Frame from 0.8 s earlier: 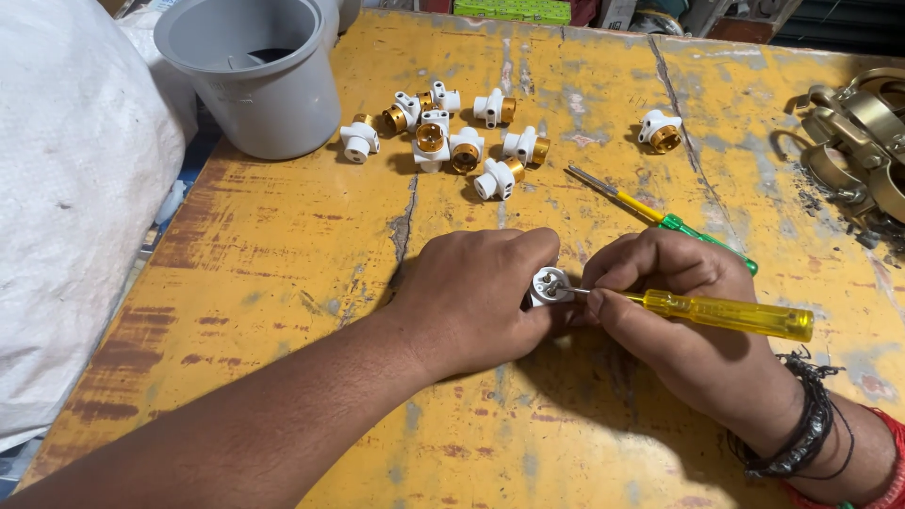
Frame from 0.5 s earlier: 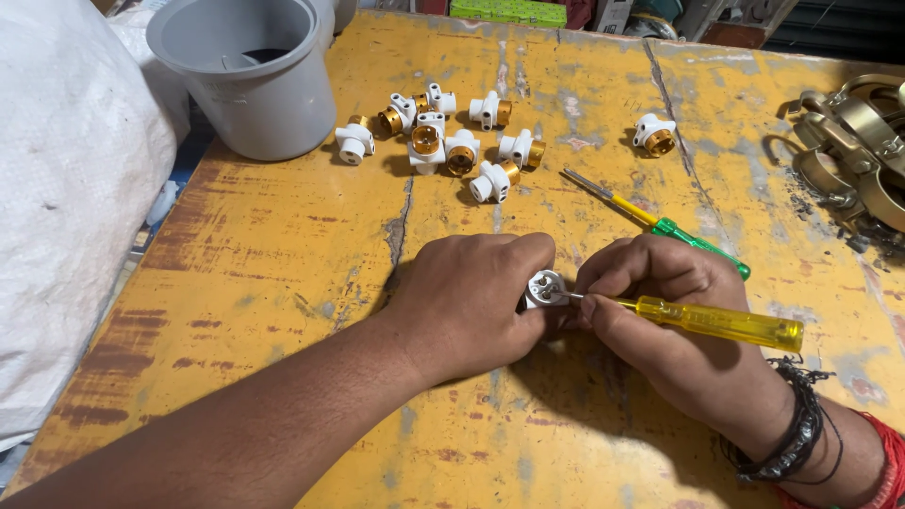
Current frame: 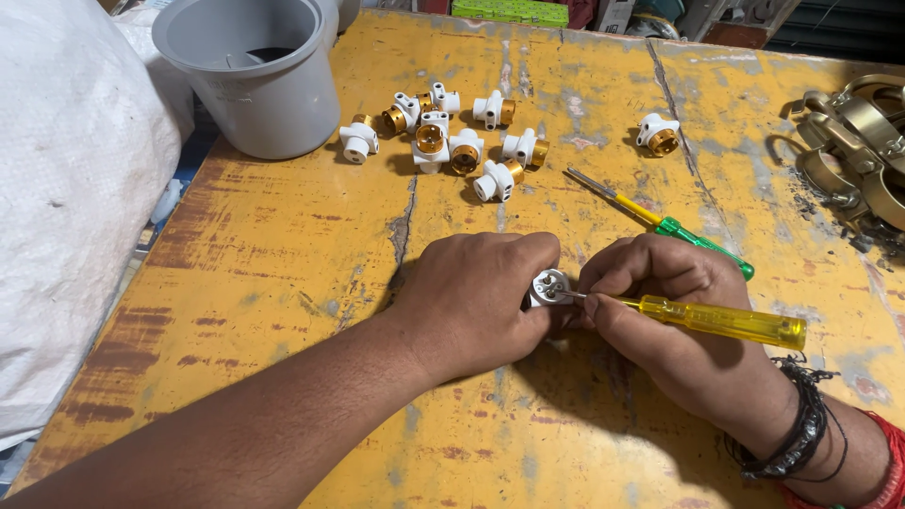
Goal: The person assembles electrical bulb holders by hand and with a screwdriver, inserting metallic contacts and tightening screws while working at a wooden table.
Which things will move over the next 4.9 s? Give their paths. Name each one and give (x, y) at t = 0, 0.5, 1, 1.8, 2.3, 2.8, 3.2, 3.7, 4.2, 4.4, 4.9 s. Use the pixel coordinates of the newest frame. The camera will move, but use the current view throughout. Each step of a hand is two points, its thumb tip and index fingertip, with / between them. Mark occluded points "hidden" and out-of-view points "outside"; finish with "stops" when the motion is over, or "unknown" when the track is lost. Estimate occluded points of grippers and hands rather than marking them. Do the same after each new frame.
left hand: (548, 312)/(533, 285) (543, 312)/(531, 283) (554, 311)/(531, 281) (570, 320)/(529, 280) (558, 317)/(533, 277) (547, 311)/(530, 280) (569, 323)/(533, 283) (541, 310)/(530, 276) (555, 321)/(543, 298) stops

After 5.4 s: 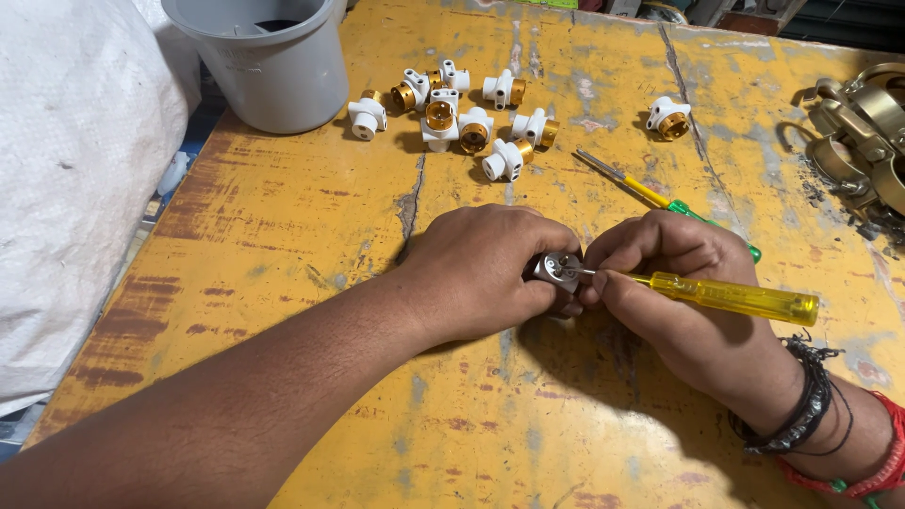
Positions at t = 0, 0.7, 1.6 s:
left hand: (558, 299)/(555, 277) (552, 294)/(553, 278) (561, 302)/(535, 285)

